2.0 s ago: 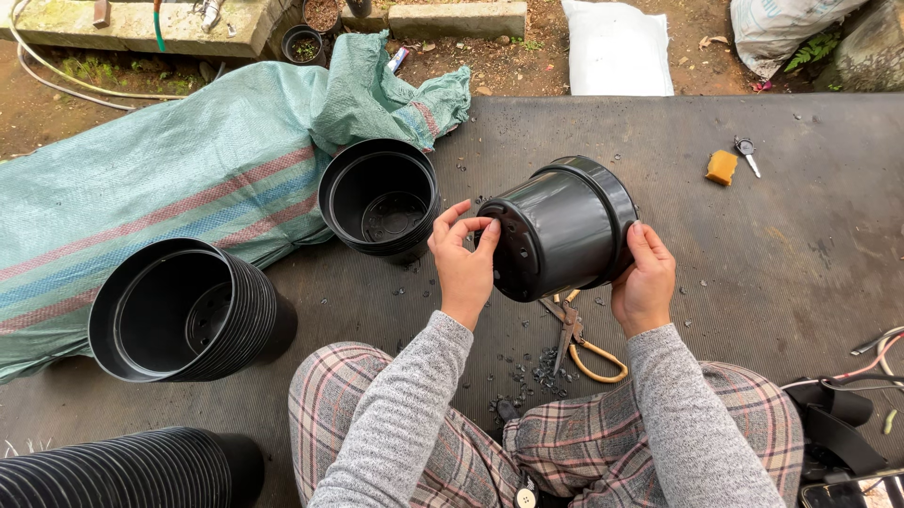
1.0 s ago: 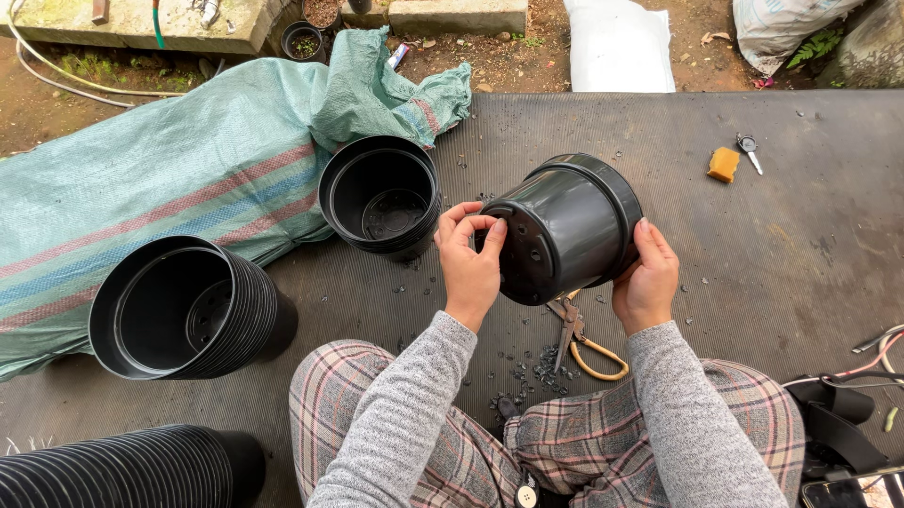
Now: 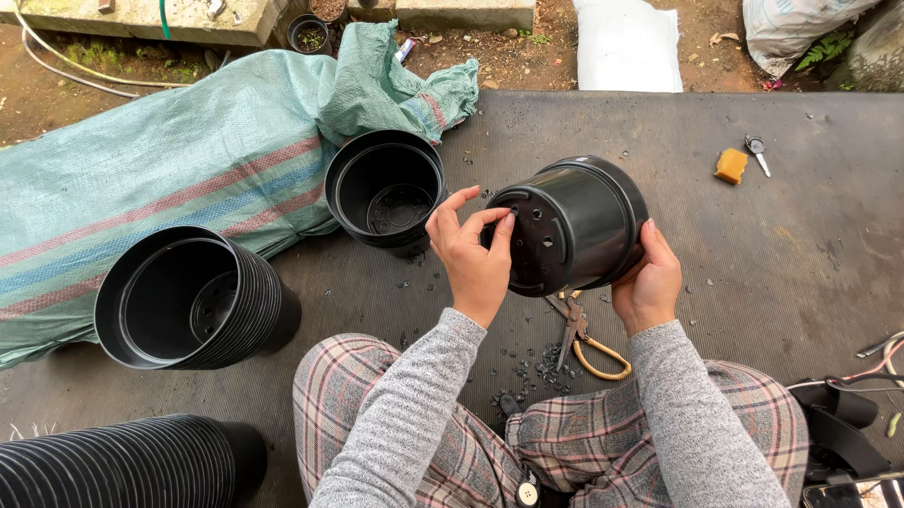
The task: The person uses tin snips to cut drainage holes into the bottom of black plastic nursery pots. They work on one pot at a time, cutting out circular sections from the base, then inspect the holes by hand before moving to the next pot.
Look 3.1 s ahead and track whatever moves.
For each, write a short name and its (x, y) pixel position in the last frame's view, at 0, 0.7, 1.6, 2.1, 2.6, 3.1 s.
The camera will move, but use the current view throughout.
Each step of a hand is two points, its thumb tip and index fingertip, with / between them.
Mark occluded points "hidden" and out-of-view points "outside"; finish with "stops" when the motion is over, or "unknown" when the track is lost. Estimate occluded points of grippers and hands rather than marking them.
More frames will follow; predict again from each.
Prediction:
black plastic nursery pot: (568, 226) (571, 223) (569, 233) (546, 257) (522, 259) (509, 251)
left hand: (510, 219)/(507, 216) (510, 221)/(509, 215) (509, 221)/(500, 219) (514, 231)/(507, 223) (507, 252)/(499, 231) (389, 313)/(365, 274)
right hand: (654, 223)/(631, 215) (657, 221)/(638, 213) (646, 221)/(628, 217) (524, 284)/(533, 275) (523, 275)/(526, 266) (487, 289)/(492, 281)

